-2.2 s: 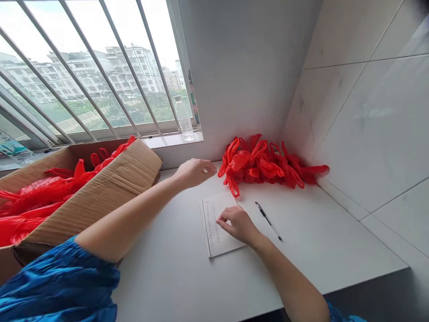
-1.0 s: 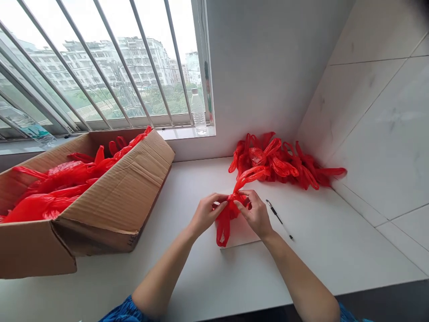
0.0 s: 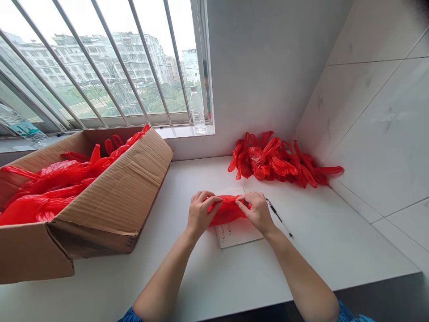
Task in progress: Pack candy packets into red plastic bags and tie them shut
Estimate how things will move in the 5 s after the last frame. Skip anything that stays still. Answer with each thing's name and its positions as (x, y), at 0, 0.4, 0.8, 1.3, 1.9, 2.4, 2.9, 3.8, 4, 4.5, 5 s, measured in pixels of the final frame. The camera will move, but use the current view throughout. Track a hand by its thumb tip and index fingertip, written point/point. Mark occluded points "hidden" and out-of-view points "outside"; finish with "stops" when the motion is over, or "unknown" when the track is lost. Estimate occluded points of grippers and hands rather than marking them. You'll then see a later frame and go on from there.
red plastic bag of candy: (227, 209) (230, 202) (230, 211) (231, 209) (226, 215) (230, 219) (233, 218) stops
left hand: (218, 201)/(221, 201) (202, 196)/(203, 193) (207, 208)/(206, 217) (220, 210)/(217, 224) (212, 226)/(213, 216) (213, 225)/(214, 219) (228, 208)/(223, 213) (222, 223)/(225, 220) (221, 226)/(227, 219) (217, 214)/(226, 214) (226, 213)/(225, 208)
right hand: (239, 199)/(240, 202) (264, 190)/(267, 185) (233, 210)/(234, 212) (230, 214)/(241, 221) (233, 219)/(233, 209) (239, 202)/(240, 210) (239, 202)/(234, 201) (248, 205)/(239, 194) (249, 205)/(239, 194) (241, 207)/(236, 202) (238, 204)/(230, 201)

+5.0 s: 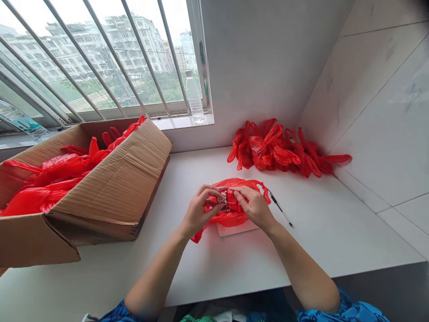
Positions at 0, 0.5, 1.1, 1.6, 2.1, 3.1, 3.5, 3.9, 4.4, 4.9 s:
red plastic bag of candy: (230, 206) (230, 210) (230, 209) (224, 211) (222, 210) (225, 208) (225, 209) (223, 205) (224, 202) (224, 200)
dark red candy packet with white label: (225, 199) (228, 199) (229, 198) (230, 207) (229, 204) (232, 193) (229, 197) hidden hidden hidden
left hand: (222, 204)/(222, 199) (222, 196)/(220, 194) (217, 198)/(220, 192) (213, 221)/(209, 210) (207, 200)/(212, 192) (212, 207)/(215, 202) (211, 205)/(215, 200) (194, 222)/(191, 206) (180, 220)/(181, 211) (204, 163)/(203, 151)
right hand: (235, 195)/(228, 192) (233, 197)/(229, 192) (233, 197)/(229, 194) (233, 204)/(231, 200) (233, 203)/(231, 202) (243, 194)/(235, 189) (242, 196)/(233, 190) (258, 186)/(249, 179) (263, 184)/(265, 189) (236, 162)/(239, 148)

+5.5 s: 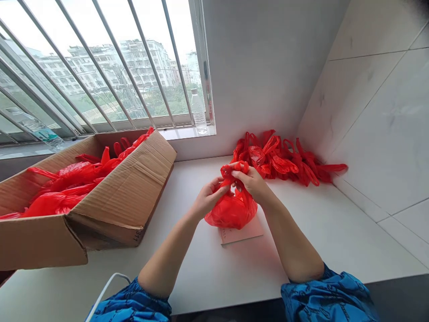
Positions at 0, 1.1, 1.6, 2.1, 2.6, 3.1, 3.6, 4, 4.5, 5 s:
red plastic bag of candy: (231, 206) (226, 207) (231, 216) (230, 219) (231, 220) (231, 220) (230, 220) (231, 220) (230, 222) (224, 231)
left hand: (229, 186)/(231, 178) (211, 183)/(212, 182) (215, 213)/(216, 200) (224, 213)/(227, 197) (226, 213)/(228, 200) (226, 213)/(228, 200) (226, 213)/(228, 200) (226, 214)/(228, 200) (227, 215)/(229, 205) (231, 228)/(219, 220)
right hand: (231, 171)/(225, 170) (248, 206)/(250, 211) (252, 222)/(246, 189) (226, 214)/(226, 194) (225, 216)/(226, 197) unknown

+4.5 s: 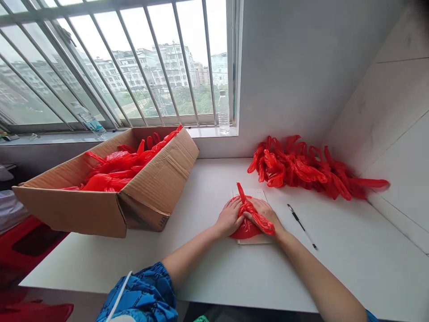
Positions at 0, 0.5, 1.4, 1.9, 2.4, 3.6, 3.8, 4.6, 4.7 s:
red plastic bag of candy: hidden hidden hidden (272, 162) (272, 162) (250, 164) (244, 206) (245, 212) (244, 212)
left hand: (245, 214)/(247, 204) (253, 225)/(241, 216) unknown
right hand: (245, 212)/(245, 201) (250, 211)/(252, 217) (261, 211)/(257, 213) (261, 206)/(258, 211) (259, 208)/(257, 213) (262, 150)/(257, 156) (256, 187)/(259, 191) (247, 212)/(246, 197) (247, 212)/(246, 198)

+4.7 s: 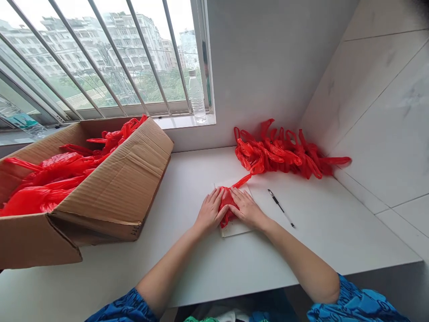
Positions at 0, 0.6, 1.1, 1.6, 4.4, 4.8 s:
red plastic bag of candy: (227, 206) (228, 214) (226, 217) (220, 198) (237, 211) (239, 211)
left hand: (227, 206)/(225, 190) (210, 193)/(217, 191) (219, 201)/(222, 198) (199, 191)/(199, 183) (233, 214)/(225, 217) (227, 210)/(227, 209)
right hand: (230, 206)/(227, 191) (236, 195)/(233, 197) (234, 200)/(231, 198) (252, 192)/(246, 192) unknown

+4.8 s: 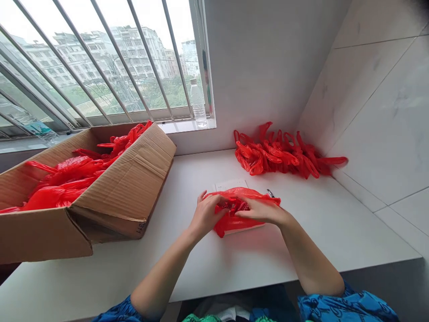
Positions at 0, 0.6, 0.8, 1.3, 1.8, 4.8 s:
small red and white wrapped candy: (230, 206) (230, 198) (230, 196) (228, 199) (227, 198) hidden
left hand: (227, 208)/(228, 207) (227, 201)/(225, 205) (227, 198)/(226, 203) (226, 201)/(225, 198) (221, 200)/(221, 202) (221, 221)/(213, 231)
right hand: (237, 206)/(231, 201) (234, 193)/(236, 197) (236, 190)/(236, 195) (231, 200)/(225, 193) (230, 200)/(228, 192) (242, 203)/(232, 212)

